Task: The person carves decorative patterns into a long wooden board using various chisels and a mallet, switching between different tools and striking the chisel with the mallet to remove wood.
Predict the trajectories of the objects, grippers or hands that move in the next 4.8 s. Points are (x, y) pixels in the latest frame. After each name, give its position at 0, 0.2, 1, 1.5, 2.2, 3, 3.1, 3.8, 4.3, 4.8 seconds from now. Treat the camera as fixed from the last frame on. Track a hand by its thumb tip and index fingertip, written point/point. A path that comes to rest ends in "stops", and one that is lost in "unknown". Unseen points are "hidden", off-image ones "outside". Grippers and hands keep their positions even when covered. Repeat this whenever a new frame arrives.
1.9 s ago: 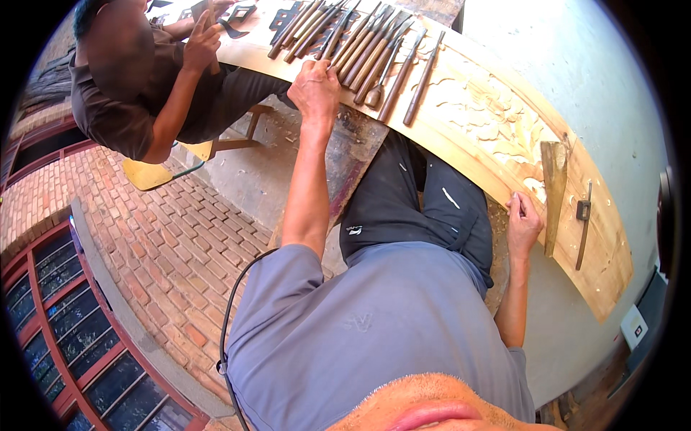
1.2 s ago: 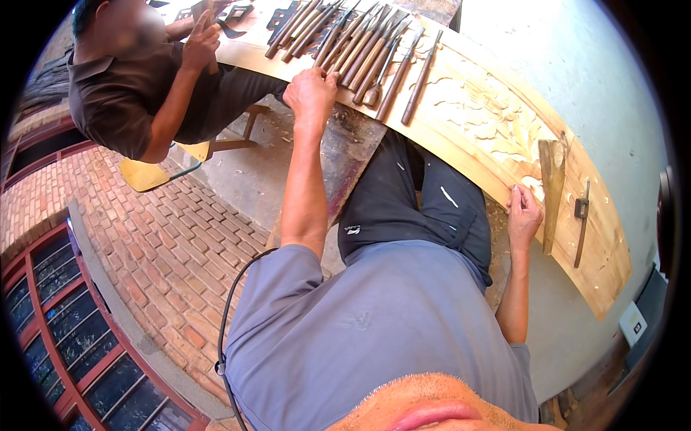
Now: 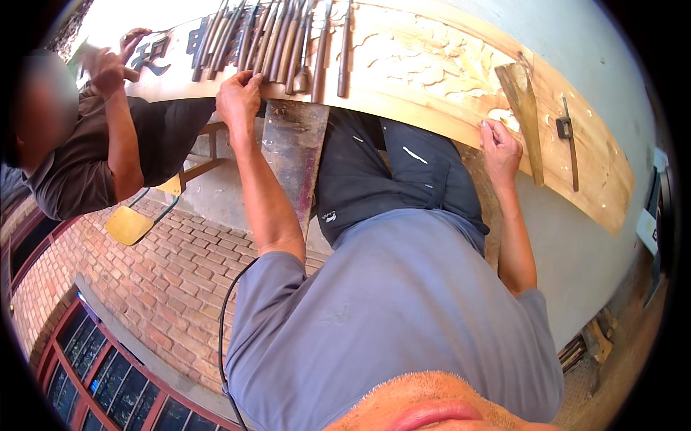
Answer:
dark wooden-handled carving chisel: (267, 37) (273, 37) (270, 39) (325, 89) (490, 131) (499, 119) (500, 117) (503, 67) (487, 48) (490, 51)
wooden mallet: (524, 112) (524, 112) (524, 112) (524, 112) (524, 112) (523, 102) (523, 101) (575, 121) hidden hidden
left hand: (260, 75)/(251, 75) (262, 73)/(254, 74) (259, 75)/(256, 75) (329, 80)/(316, 74) (511, 175)/(513, 100) (516, 122)/(495, 109) (519, 119)/(495, 108) (517, 61)/(497, 68) (502, 48)/(481, 54) (502, 41)/(483, 52)
right hand: (485, 126)/(484, 127) (487, 126)/(486, 127) (488, 125)/(487, 127) (459, 126)/(467, 104) (484, 131)/(494, 114) (515, 123)/(532, 107) (516, 122)/(532, 106) (567, 125)/(571, 112) unknown

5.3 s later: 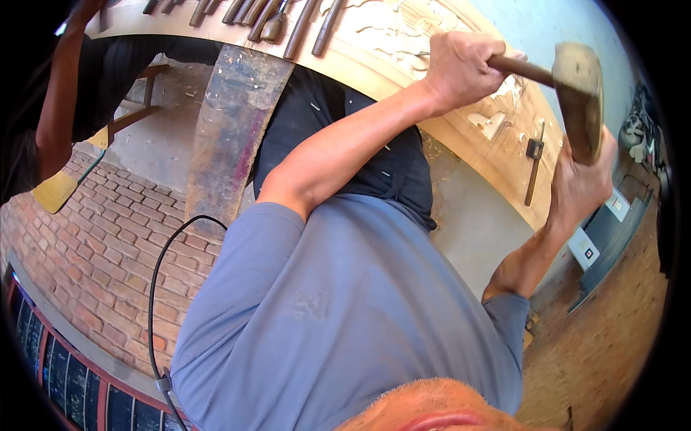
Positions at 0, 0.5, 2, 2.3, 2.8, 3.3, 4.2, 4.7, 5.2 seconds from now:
dark wooden-handled carving chisel: (494, 62) (499, 67) (476, 126) (482, 86) (492, 112) (438, 125) (426, 80) (343, 17) outside
wooden mallet: (580, 108) (588, 148) (533, 152) (610, 289) (566, 151) (508, 142) (503, 142) stops
left hand: (523, 67)/(491, 70) (520, 74)/(506, 69) (505, 131)/(474, 118) (518, 83)/(477, 83) (527, 118)/(489, 111) (444, 158)/(454, 151) (429, 107)/(444, 100) (343, 38)/(367, 24) outside
right hand: (567, 131)/(587, 124) (558, 139)/(580, 144) (506, 145)/(513, 145) (607, 227)/(613, 240) (536, 145)/(551, 153) (493, 143)/(521, 150) (492, 144)/(520, 145) (494, 138)/(520, 141) (494, 135)/(520, 139)

